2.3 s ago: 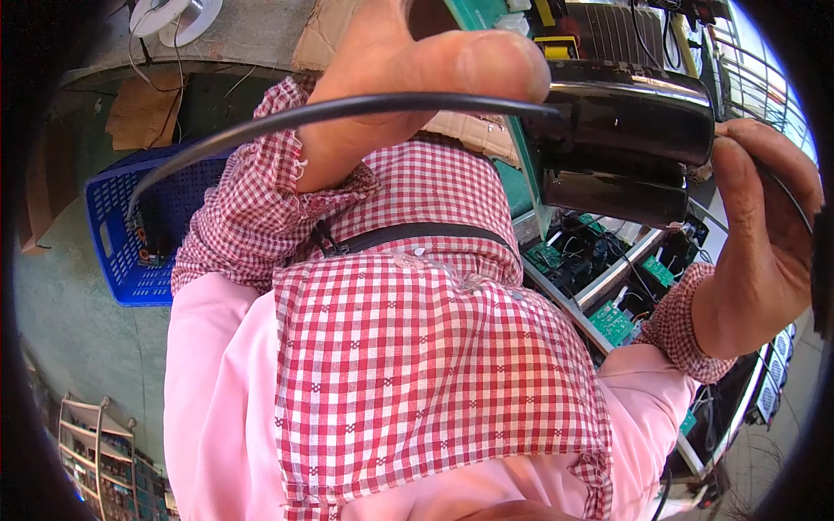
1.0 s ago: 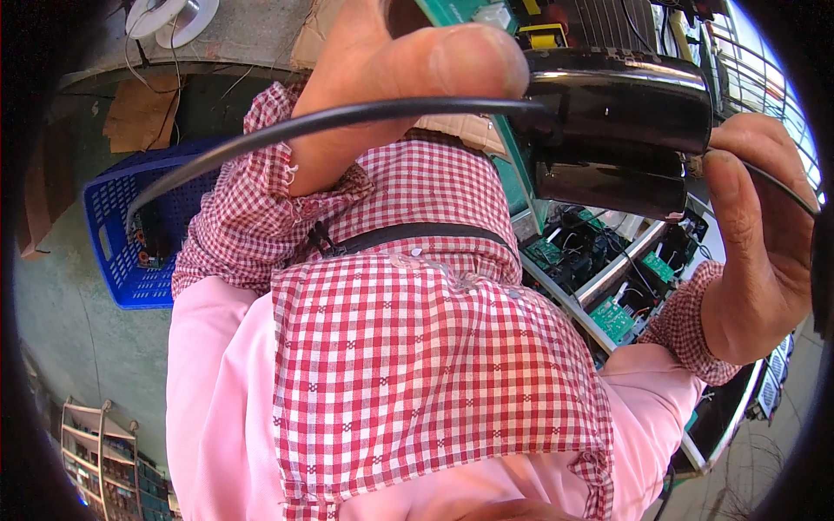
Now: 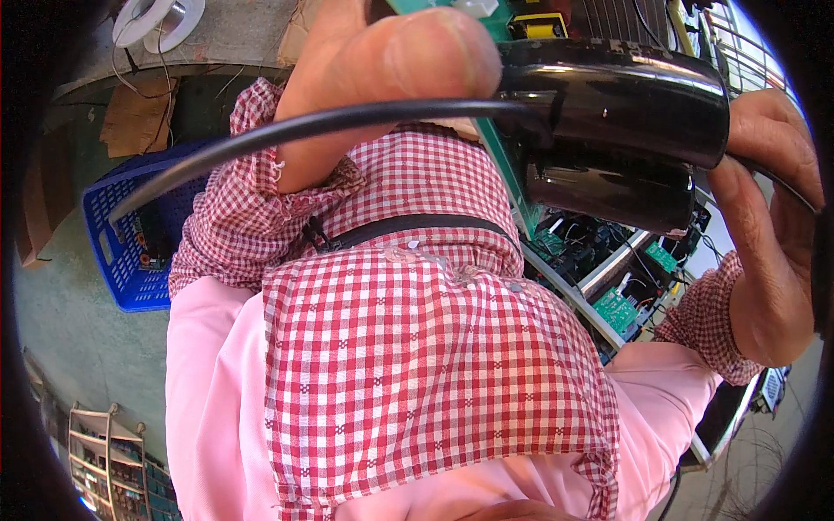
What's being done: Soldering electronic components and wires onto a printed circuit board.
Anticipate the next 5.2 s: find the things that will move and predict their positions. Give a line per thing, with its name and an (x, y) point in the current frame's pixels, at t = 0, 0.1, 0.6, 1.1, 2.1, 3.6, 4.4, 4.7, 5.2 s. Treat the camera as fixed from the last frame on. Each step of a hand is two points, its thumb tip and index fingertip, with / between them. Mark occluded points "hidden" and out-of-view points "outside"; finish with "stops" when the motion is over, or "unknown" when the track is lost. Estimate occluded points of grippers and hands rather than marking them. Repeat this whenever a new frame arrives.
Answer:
green circuit board with capacitors: (567, 91) (567, 94) (551, 58) (505, 47) (423, 36) (443, 46) stops
black wire lead: (775, 180) (774, 187) (768, 118) (562, 33) (541, 106) (538, 115) stops
soldering iron with green handle: hidden hidden hidden hidden hidden hidden (591, 155) (551, 153) (545, 149)
silver solder wire: (137, 89) (137, 89) (137, 89) hidden hidden hidden (439, 107) (446, 101) (443, 97)
left hand: (438, 81)/outside (441, 73)/outside (464, 12)/outside (554, 38)/outside outside (175, 29)/(137, 38) (374, 148)/(392, 129) (388, 135)/(401, 119) (389, 131)/(397, 115)
right hand: (723, 132)/(720, 101) (723, 132)/(720, 101) (729, 120)/(721, 90) (597, 77)/(591, 41) (484, 81)/(481, 66) (650, 170)/(646, 156) (623, 191)/(604, 156) (593, 185)/(569, 143) (586, 180)/(565, 138)

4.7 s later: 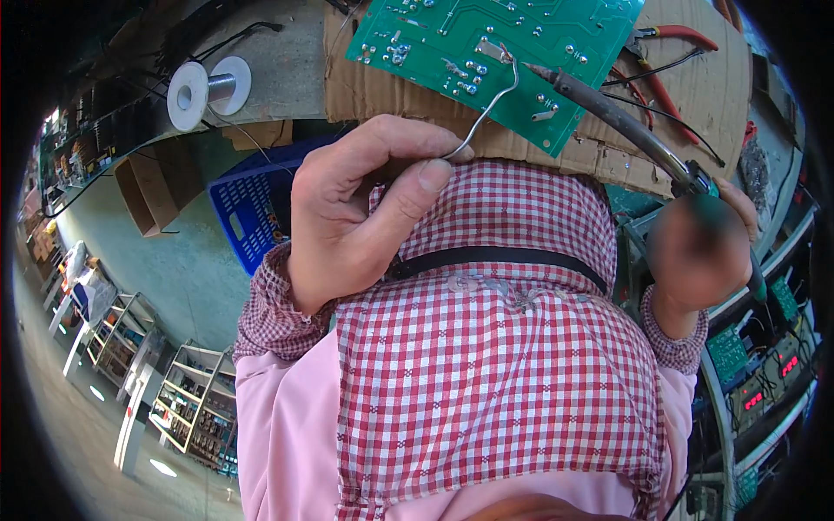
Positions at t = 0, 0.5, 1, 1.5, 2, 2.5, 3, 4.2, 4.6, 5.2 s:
soldering iron with green handle: (691, 180) (682, 174) (674, 181) (672, 182) (671, 186) (672, 186) (696, 201) (687, 197) (693, 188) (695, 183)
silver solder wire: (480, 120) (471, 118) (466, 112) (447, 109) (414, 116) (424, 123) (493, 124) (490, 122) (241, 134) (234, 159)
left hand: (433, 173)/(449, 147) (433, 168)/(445, 141) (427, 162)/(443, 137) (409, 161)/(427, 129) (378, 171)/(388, 143) (385, 173)/(366, 142) (468, 161)/(464, 136) (465, 155)/(465, 133) (223, 177)/(205, 167) (158, 154)/(157, 151)
right hand: (743, 238)/(713, 164) (736, 230)/(708, 156) (712, 240)/(701, 166) (713, 238)/(696, 169) (711, 238)/(693, 168) (717, 239)/(696, 167) (734, 252)/(715, 183) (724, 242)/(702, 175) (728, 231)/(704, 163) (722, 218)/(706, 164)

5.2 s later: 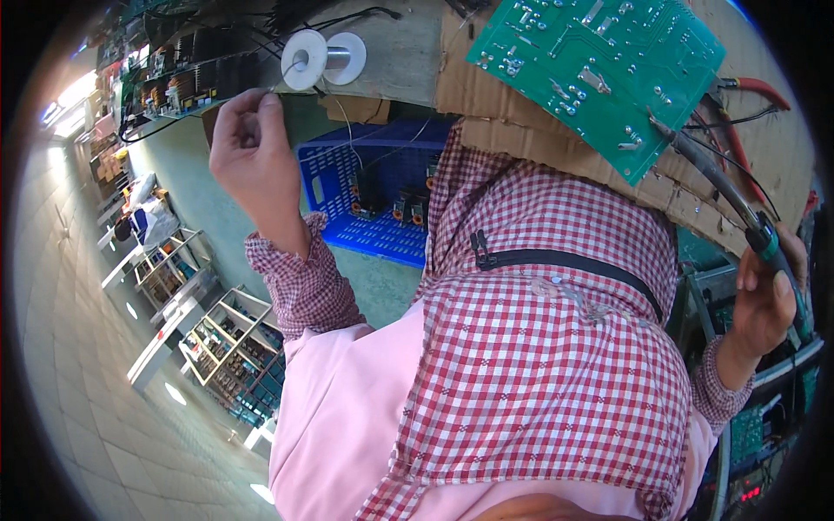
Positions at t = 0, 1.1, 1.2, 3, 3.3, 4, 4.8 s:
white solder spool: (323, 59) (370, 46) (377, 45) (348, 46) stops
red-handled cutting pliers: (732, 109) (732, 109) (732, 109) (756, 117) hidden hidden (719, 154)
left hand: (266, 97)/(265, 94) (365, 40)/(324, 4) (382, 41)/(341, 0) (461, 92)/(419, 34) (464, 97)/(423, 38) (576, 158)/(559, 71) (627, 162)/(646, 101)

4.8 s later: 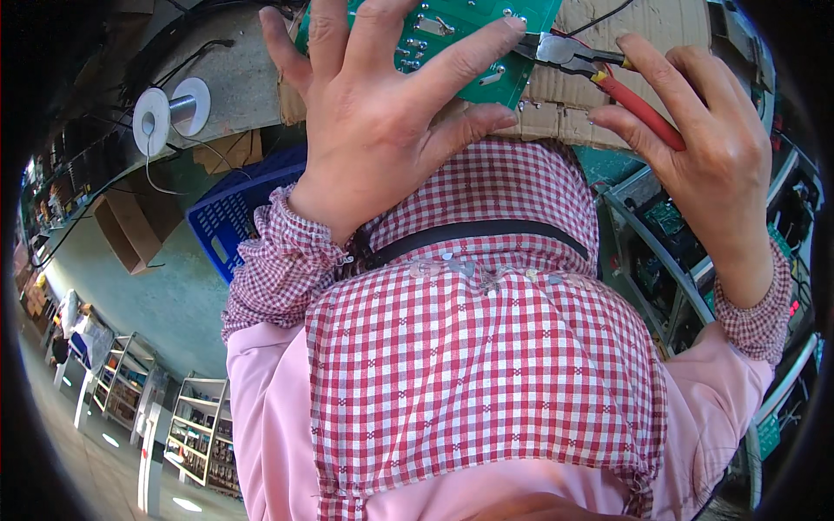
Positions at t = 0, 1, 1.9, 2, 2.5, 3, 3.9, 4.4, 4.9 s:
green circuit board with capacitors: (437, 36) (440, 40) (438, 45) (450, 45) (435, 27) (422, 8) outside (245, 179) (237, 198)
red-handled cutting pliers: (597, 68) (553, 34) (563, 41) (575, 51) hidden hidden outside stops
left hand: (493, 111)/(494, 40) (452, 86)/outside (461, 78)/outside (470, 81)/outside (458, 64)/outside (233, 73)/(265, 63) unknown
right hand: (632, 115)/(628, 49) (597, 87)/(594, 18) (593, 103)/(599, 50) (577, 107)/(589, 60) outside/(585, 19) unknown

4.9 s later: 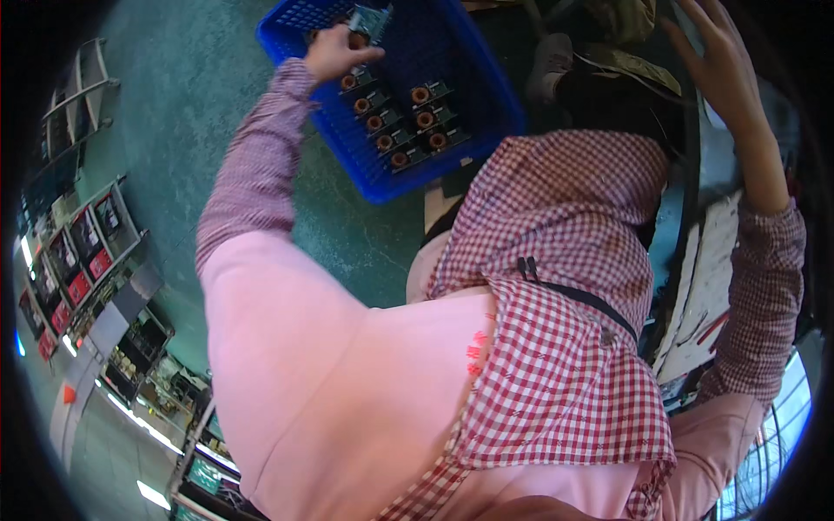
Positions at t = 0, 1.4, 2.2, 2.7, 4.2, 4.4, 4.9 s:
green circuit board with capacitors: (367, 26) (316, 43) (316, 43) hidden hidden hidden hidden
green circuit board with capacitors: hidden (391, 19) (685, 446) (705, 347) stops
soldering iron with green handle: hidden hidden hidden hidden (659, 422) (651, 399) (654, 385)
silver solder wire: (672, 101) (672, 101) (672, 101) hidden (704, 288) (683, 303) (685, 300)
left hand: (380, 57)/(357, 40) (384, 39)/(371, 23) (607, 452)/(622, 466) (708, 99)/(686, 65) (712, 322)/(711, 315) (701, 325)/(698, 317) (700, 322)/(695, 309)
right hand: (676, 31)/outside (711, 132)/(664, 79) (679, 468)/(708, 402) (668, 344)/(731, 342) (653, 439)/(657, 424) (655, 422)/(662, 393) (657, 407)/(662, 375)

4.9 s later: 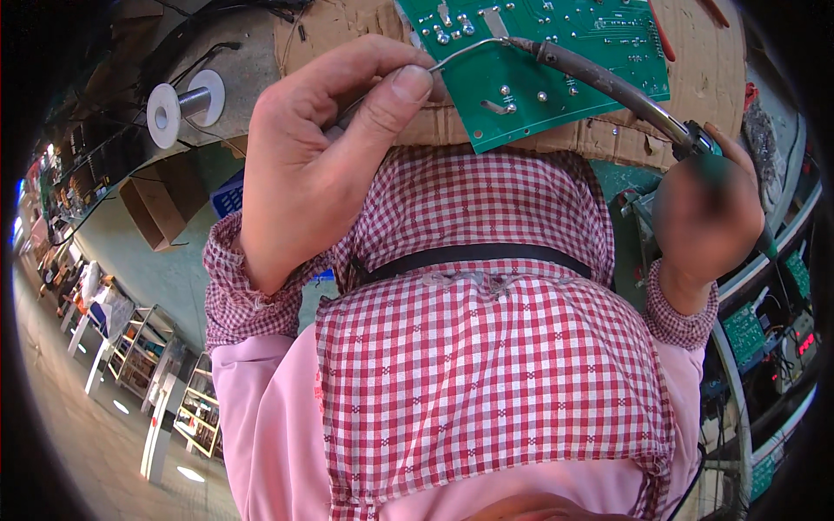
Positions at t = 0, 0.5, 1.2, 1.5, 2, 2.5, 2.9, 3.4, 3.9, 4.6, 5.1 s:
soldering iron with green handle: (700, 147) (694, 143) (683, 159) (679, 164) (674, 169) (672, 177) (685, 149) (684, 153) (683, 159) (696, 178) (700, 175)
silver solder wire: (459, 53) (458, 46) (450, 37) (451, 38) (452, 39) (452, 38) (451, 38) (457, 37) (413, 77) (492, 82) (499, 81)
left hand: (423, 87)/(436, 64) (423, 80)/(432, 57) (416, 65)/(425, 51) (416, 67)/(425, 53) (402, 67)/(409, 58) (398, 65)/(405, 45) (392, 72)/(401, 50) (397, 61)/(405, 37) (366, 109)/(358, 74) (436, 102)/(442, 68) (444, 102)/(449, 67)
right hand: (748, 179)/(698, 111) (746, 174)/(696, 104) (724, 204)/(693, 126) (718, 213)/(688, 133) (709, 222)/(686, 140) (698, 234)/(685, 149) (735, 216)/(685, 125) (729, 206)/(677, 124) (729, 201)/(678, 126) (735, 200)/(689, 144) (739, 191)/(694, 139)

